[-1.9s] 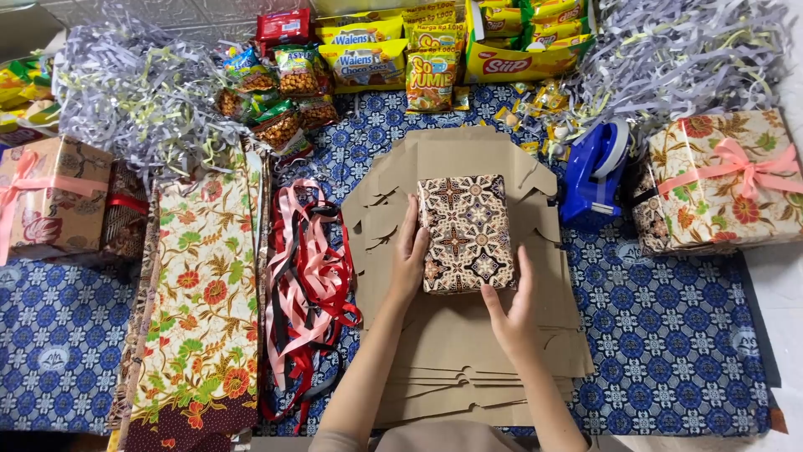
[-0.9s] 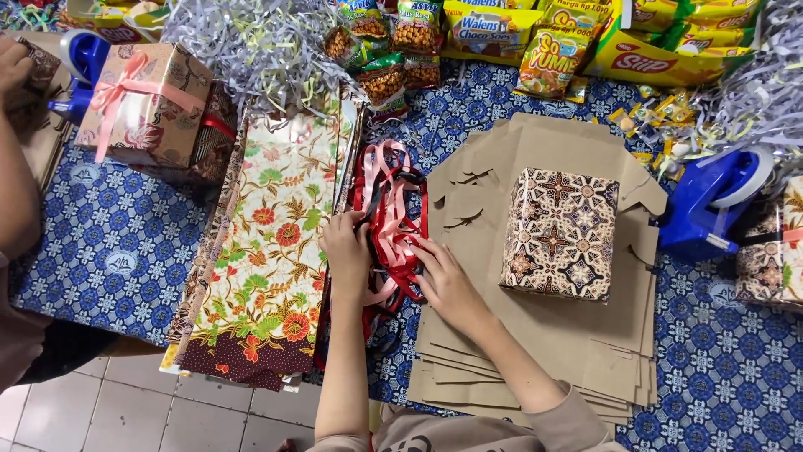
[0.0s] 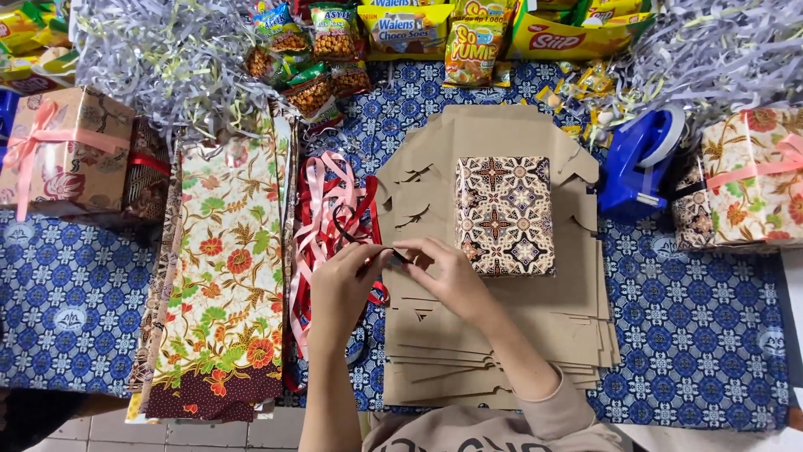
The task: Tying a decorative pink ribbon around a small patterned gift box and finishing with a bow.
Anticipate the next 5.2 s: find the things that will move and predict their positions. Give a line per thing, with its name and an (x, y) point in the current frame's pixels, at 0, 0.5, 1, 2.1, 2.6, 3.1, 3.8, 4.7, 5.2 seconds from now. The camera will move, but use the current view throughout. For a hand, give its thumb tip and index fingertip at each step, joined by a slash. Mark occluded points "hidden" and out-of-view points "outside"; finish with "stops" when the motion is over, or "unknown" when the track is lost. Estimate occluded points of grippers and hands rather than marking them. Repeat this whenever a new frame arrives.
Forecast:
pink ribbon: hidden hidden (339, 240) (414, 240) (478, 258) (507, 249) (508, 237) (511, 227) (509, 222)
black ribbon: (365, 242) (333, 223) (300, 224) stops
left hand: (390, 254)/(387, 254) (292, 261)/(275, 237) (344, 244)/(330, 229) (379, 237)/(381, 235) (351, 235)/(352, 234) (105, 281)/(122, 261) (261, 291)/(269, 280) (443, 227)/(445, 220) (462, 215)/(456, 229)
right hand: (404, 267)/(395, 245) (363, 260)/(358, 248) (349, 239)/(338, 222) (447, 269)/(445, 247) (611, 282)/(612, 280) (698, 274)/(707, 268) (698, 255)/(696, 251) (572, 256)/(569, 241) (521, 282)/(541, 229)

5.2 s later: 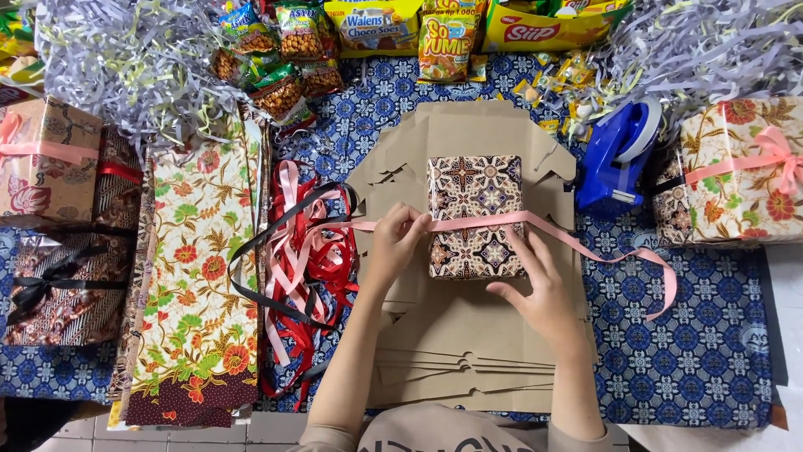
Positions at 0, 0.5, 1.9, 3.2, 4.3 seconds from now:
small patterned gift box: (477, 216) (478, 221) (461, 214) (468, 223) (482, 242)
pink ribbon: (481, 221) (483, 217) (521, 215) (565, 243) (536, 243)
left hand: (432, 215)/(427, 230) (440, 202)/(437, 218) (413, 215)/(413, 215) (419, 213)/(415, 217) (420, 232)/(420, 222)
right hand: (491, 283)/(510, 230) (485, 285)/(501, 242) (487, 284)/(494, 227) (527, 224)/(523, 207) (544, 251)/(539, 237)

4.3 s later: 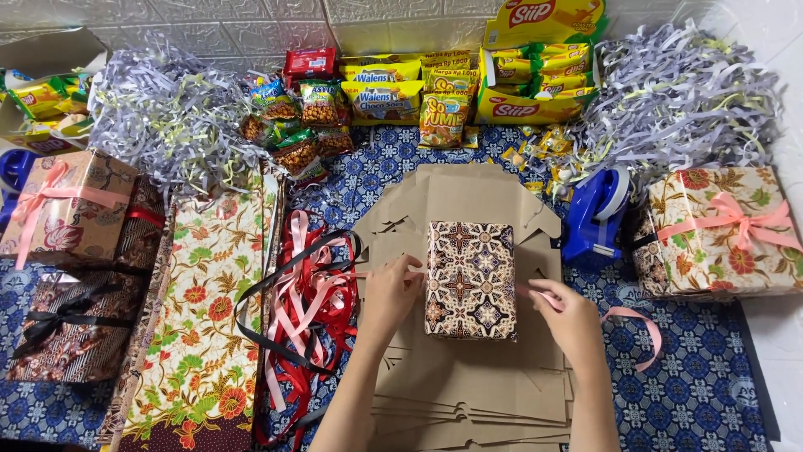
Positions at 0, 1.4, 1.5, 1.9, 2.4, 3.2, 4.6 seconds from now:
pink ribbon: (526, 290) (526, 300) (526, 300) (528, 301) (511, 250) (549, 235) (500, 247)
left hand: (418, 278)/(419, 268) (402, 266)/(412, 254) (415, 265)/(427, 236) (472, 266)/(491, 218) (561, 246)/(557, 231) (537, 217)/(533, 157) (494, 213)/(525, 230)
right hand: (534, 298)/(528, 285) (613, 300)/(590, 285) (605, 295)/(581, 278) (562, 287)/(567, 271) (521, 249)/(514, 245) (540, 214)/(544, 208) (509, 281)/(498, 270)

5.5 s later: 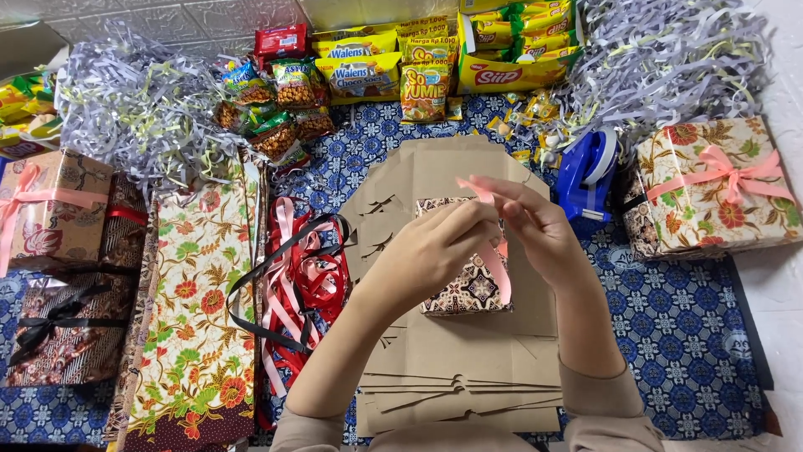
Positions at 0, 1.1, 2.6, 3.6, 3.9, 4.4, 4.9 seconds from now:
pink ribbon: (491, 245) (477, 219) (461, 250) (466, 250) (465, 249) (464, 252) (454, 253)
left hand: (481, 229)/(482, 237) (464, 254)/(468, 252) (406, 327)/(418, 331) (453, 265)/(438, 264) (454, 261)/(445, 263) (447, 262)/(449, 252) (446, 261)/(445, 244)
right hand: (502, 204)/(478, 174) (515, 175)/(516, 173) (540, 164)/(542, 165) (476, 249)/(476, 242) (479, 243)/(479, 237) (474, 236)/(479, 237) (467, 252)/(469, 248)

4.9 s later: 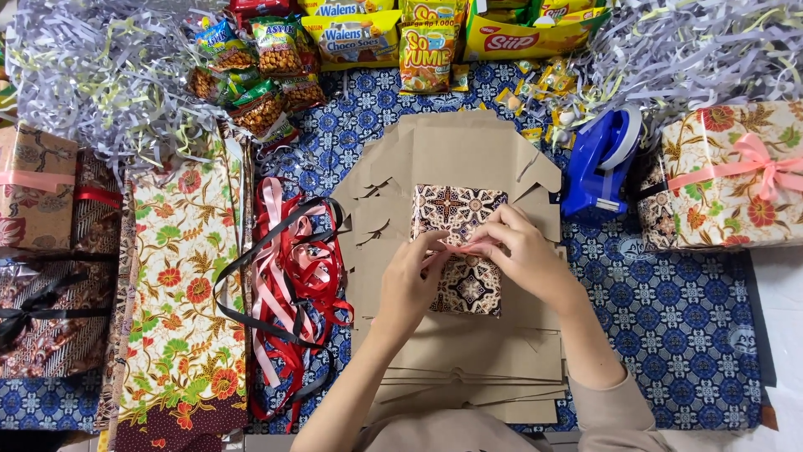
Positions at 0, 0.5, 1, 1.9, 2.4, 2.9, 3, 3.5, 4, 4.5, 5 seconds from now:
left hand: (448, 256)/(447, 238) (453, 257)/(448, 251) (447, 269)/(454, 275) (434, 278)/(426, 257) (432, 277)/(428, 279) (438, 294)/(441, 293) (438, 298)/(441, 296) (434, 314)/(436, 311) (455, 292)/(456, 290) (453, 221)/(460, 214) (451, 223)/(464, 211)
right hand: (471, 247)/(474, 243) (456, 230)/(461, 234) (454, 223)/(465, 230) (456, 223)/(469, 230) (456, 223)/(469, 230) (455, 226)/(468, 231) (454, 227)/(468, 231) (455, 226)/(468, 232) (453, 228)/(467, 232) (465, 228)/(470, 230) (468, 220)/(481, 213)

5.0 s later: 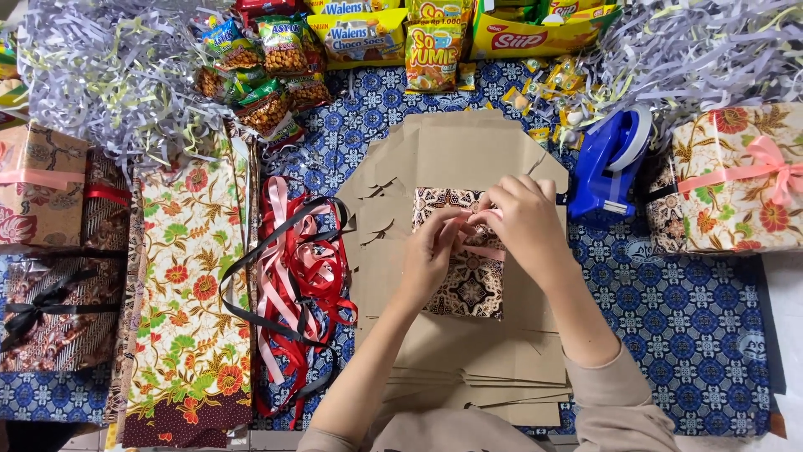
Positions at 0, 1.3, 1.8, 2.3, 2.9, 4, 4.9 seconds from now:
left hand: (456, 223)/(469, 211) (447, 217)/(454, 202) (442, 218)/(449, 204) (445, 221)/(453, 211) (442, 217)/(449, 204) (465, 231)/(472, 223) (463, 227)/(470, 224)
right hand: (473, 220)/(486, 213) (471, 233)/(473, 217) (446, 237)/(461, 223) (454, 236)/(459, 231) (461, 239)/(471, 241) (470, 238)/(474, 243) (470, 232)/(469, 224)

